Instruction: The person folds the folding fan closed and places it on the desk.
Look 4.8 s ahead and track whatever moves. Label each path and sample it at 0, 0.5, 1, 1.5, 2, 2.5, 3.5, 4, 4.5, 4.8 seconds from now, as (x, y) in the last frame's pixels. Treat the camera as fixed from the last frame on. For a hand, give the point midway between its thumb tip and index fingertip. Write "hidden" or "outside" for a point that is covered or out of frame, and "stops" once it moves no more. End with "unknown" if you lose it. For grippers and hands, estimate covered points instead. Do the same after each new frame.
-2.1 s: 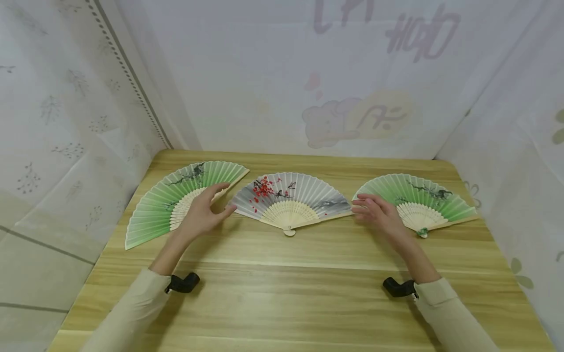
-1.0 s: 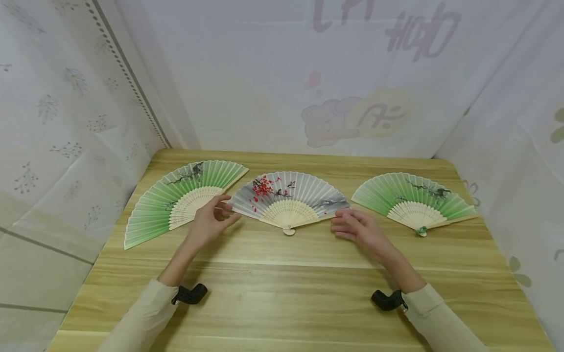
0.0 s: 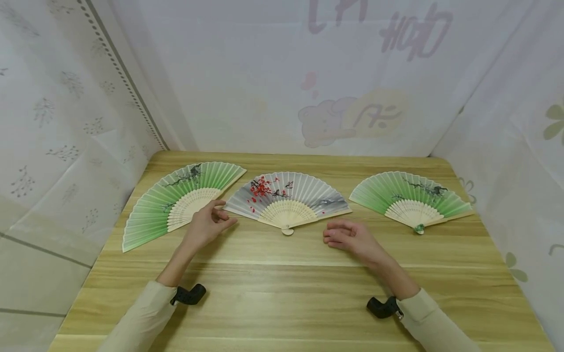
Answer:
right hand: (322, 232) (316, 233) (312, 232) (311, 233) (309, 232) (309, 232) (306, 232) stops

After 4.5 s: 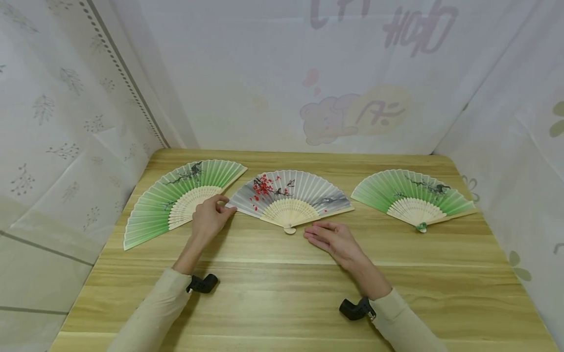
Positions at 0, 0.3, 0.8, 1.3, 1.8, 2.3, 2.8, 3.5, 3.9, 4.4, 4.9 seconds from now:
white and grey folding fan with red blossoms: (290, 198) (290, 198) (290, 197) (289, 197) (290, 196) (291, 196) (294, 191) (301, 183) (305, 177) (309, 170) (307, 167)
left hand: (224, 206) (224, 206) (224, 205) (223, 205) (223, 206) (223, 207) (225, 210) (229, 201) (235, 191) (237, 184) (234, 181)
right hand: (306, 229) (304, 228) (301, 225) (300, 223) (299, 221) (300, 219) (305, 217) (313, 212) (319, 206) (322, 201) (322, 198)

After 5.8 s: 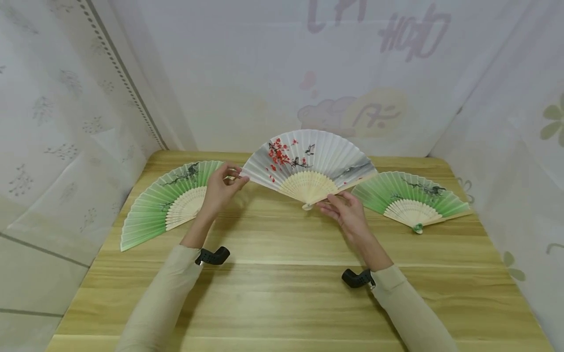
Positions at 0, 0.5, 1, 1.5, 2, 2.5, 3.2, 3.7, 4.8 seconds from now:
white and grey folding fan with red blossoms: (308, 165) (307, 164) (306, 167) (306, 167) (307, 166) (307, 167) (306, 170) (304, 172) (302, 177)
left hand: (237, 176) (238, 169) (241, 167) (247, 159) (252, 153) (257, 152) (260, 155) (261, 155) (272, 153)
right hand: (321, 197) (319, 195) (317, 195) (315, 194) (315, 192) (313, 191) (312, 194) (309, 194) (302, 198)

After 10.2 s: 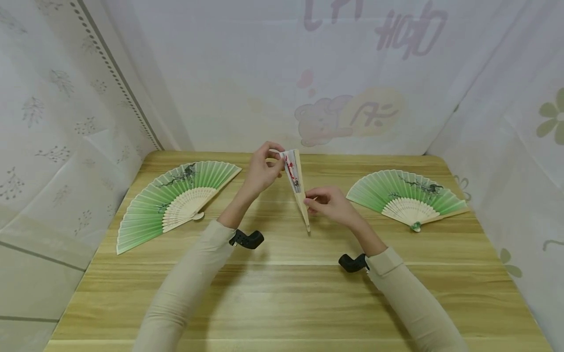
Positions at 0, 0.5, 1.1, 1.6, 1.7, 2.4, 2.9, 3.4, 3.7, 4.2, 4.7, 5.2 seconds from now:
white and grey folding fan with red blossoms: (298, 186) (297, 188) (297, 188) (296, 189) (296, 189) (295, 189) (296, 191) (295, 193) (298, 194) (301, 196) stops
left hand: (277, 156) (279, 155) (278, 161) (279, 160) (279, 160) (278, 159) (280, 161) (282, 162) (288, 182) (292, 198) stops

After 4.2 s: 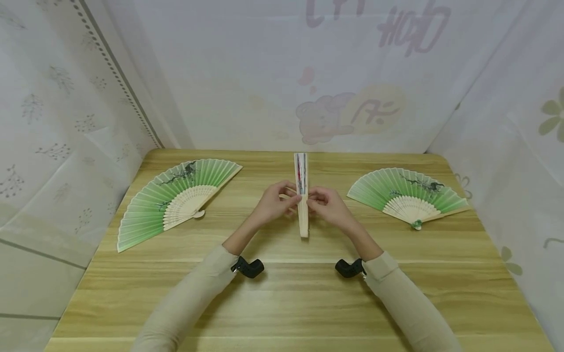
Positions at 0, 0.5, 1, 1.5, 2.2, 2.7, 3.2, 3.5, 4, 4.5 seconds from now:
white and grey folding fan with red blossoms: (302, 194) (304, 195) (305, 196) (304, 200) stops
left hand: (294, 196) (295, 194) (294, 195) (294, 200) (292, 205) (294, 206) (293, 207) (293, 208) (280, 207) (247, 201)

